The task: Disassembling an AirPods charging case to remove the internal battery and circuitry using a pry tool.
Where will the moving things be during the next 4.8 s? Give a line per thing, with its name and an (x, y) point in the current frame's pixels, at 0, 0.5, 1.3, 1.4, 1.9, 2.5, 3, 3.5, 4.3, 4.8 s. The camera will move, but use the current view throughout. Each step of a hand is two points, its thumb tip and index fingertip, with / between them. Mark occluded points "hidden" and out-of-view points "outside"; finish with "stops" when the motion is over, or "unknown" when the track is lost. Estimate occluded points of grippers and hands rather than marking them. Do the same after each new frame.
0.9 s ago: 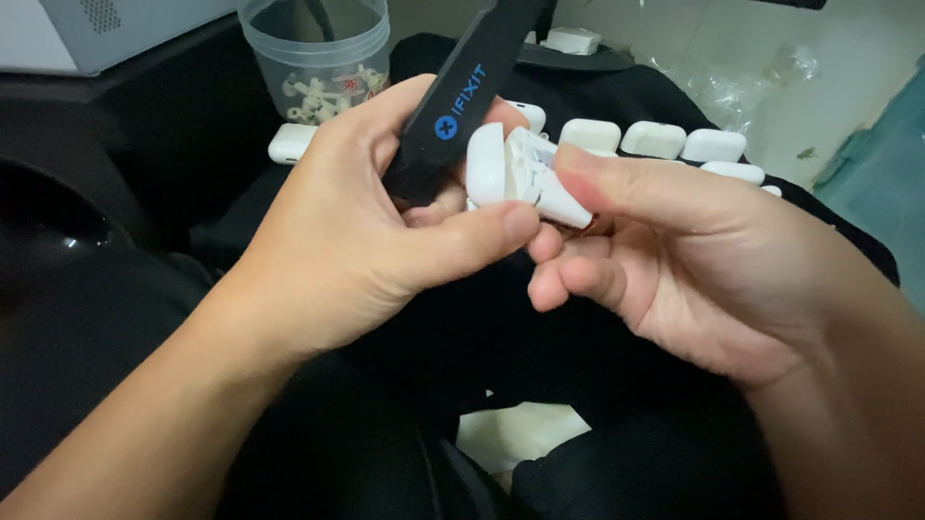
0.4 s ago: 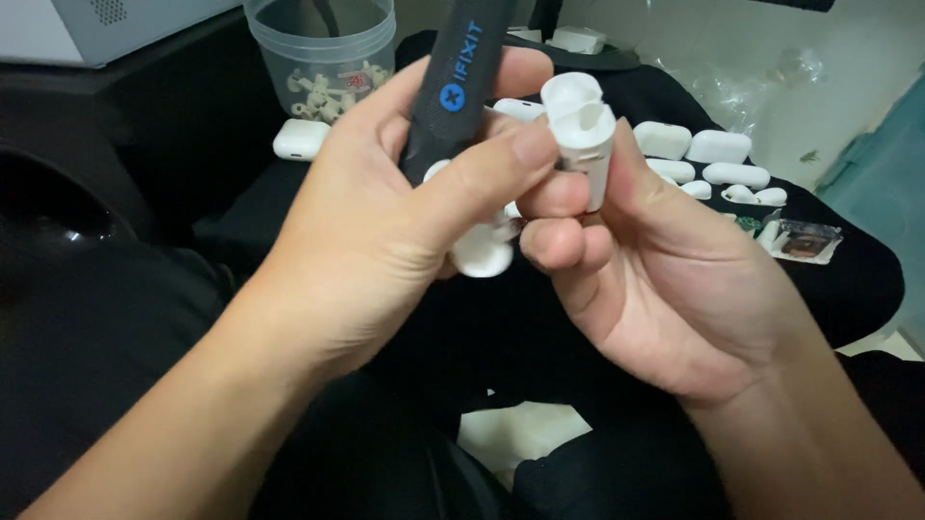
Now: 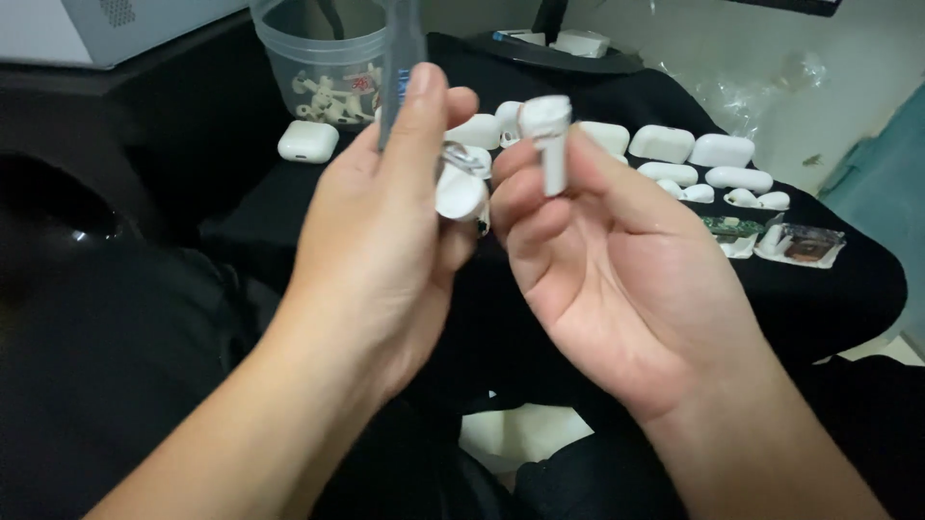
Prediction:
black iFixit pry tool: (400, 72) (299, 58) (277, 165) (285, 162) (387, 73) (496, 144) (502, 127) (495, 187) (375, 147) (366, 71)
white charging case lid: (460, 188) (296, 156) (300, 190) (306, 184) hidden hidden hidden (319, 175) stops
white plastic inner earbud holder: (549, 137) (546, 169) (583, 142) (595, 135) (553, 144) (547, 187) (542, 153) (546, 200) (599, 183) (574, 181)
battery and circuit board assembly with copper coil: (563, 226) (552, 223) (578, 206) (588, 200) (566, 208) (540, 217) (522, 195) (567, 244) (622, 204) (595, 204)
left hand: (425, 69)/(479, 106) (318, 108)/(257, 99) (307, 190)/(282, 182) (317, 180)/(287, 172) (432, 124)/(429, 149) (519, 177)/(518, 218) (505, 155)/(466, 206) (559, 228)/(552, 224) (394, 99)/(375, 98) (447, 95)/(426, 72)
right hand: (571, 138)/(515, 139) (561, 164)/(526, 168) (599, 143)/(559, 139) (611, 130)/(580, 136) (578, 134)/(523, 153) (566, 165)/(513, 197) (569, 141)/(483, 205) (550, 207)/(542, 268) (612, 150)/(583, 199) (593, 160)/(563, 221)

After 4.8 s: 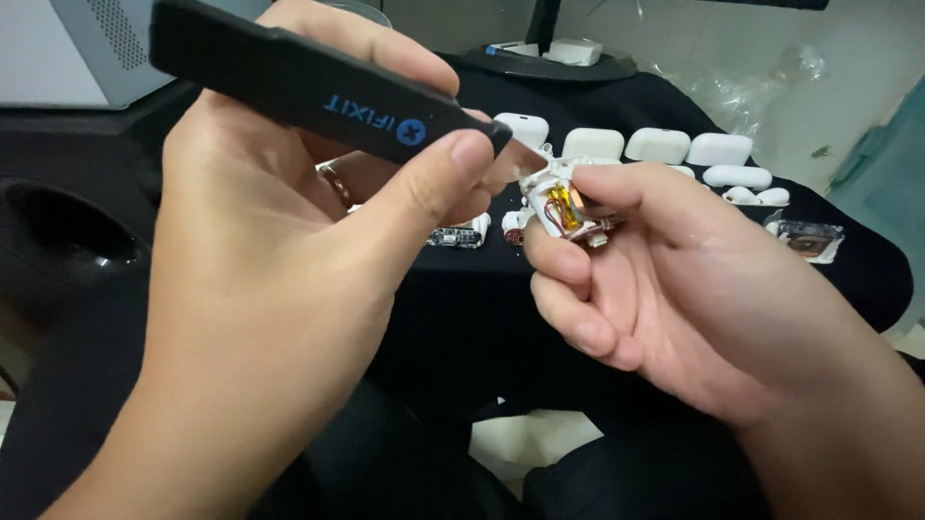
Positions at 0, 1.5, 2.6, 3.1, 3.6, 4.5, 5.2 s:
black iFixit pry tool: (347, 101) (345, 164) (245, 136) (291, 100) (442, 108) (309, 120) (317, 3)
white plastic inner earbud holder: (549, 191) (551, 156) (280, 181) (292, 222) stops
battery and circuit board assembly with copper coil: (575, 211) (572, 207) (536, 222) (535, 210) (454, 157) (336, 166) (346, 171)
left hand: (423, 118)/(403, 98) (422, 100)/(422, 107) (259, 165)/(246, 210) (337, 163)/(339, 162) (454, 208)/(462, 164) (324, 179)/(310, 124) outside
right hand: (571, 169)/(545, 228) (566, 166)/(547, 231) (538, 195)/(501, 216) (554, 192)/(503, 199) (524, 178)/(445, 187) (560, 194)/(508, 164) (553, 191)/(522, 155)

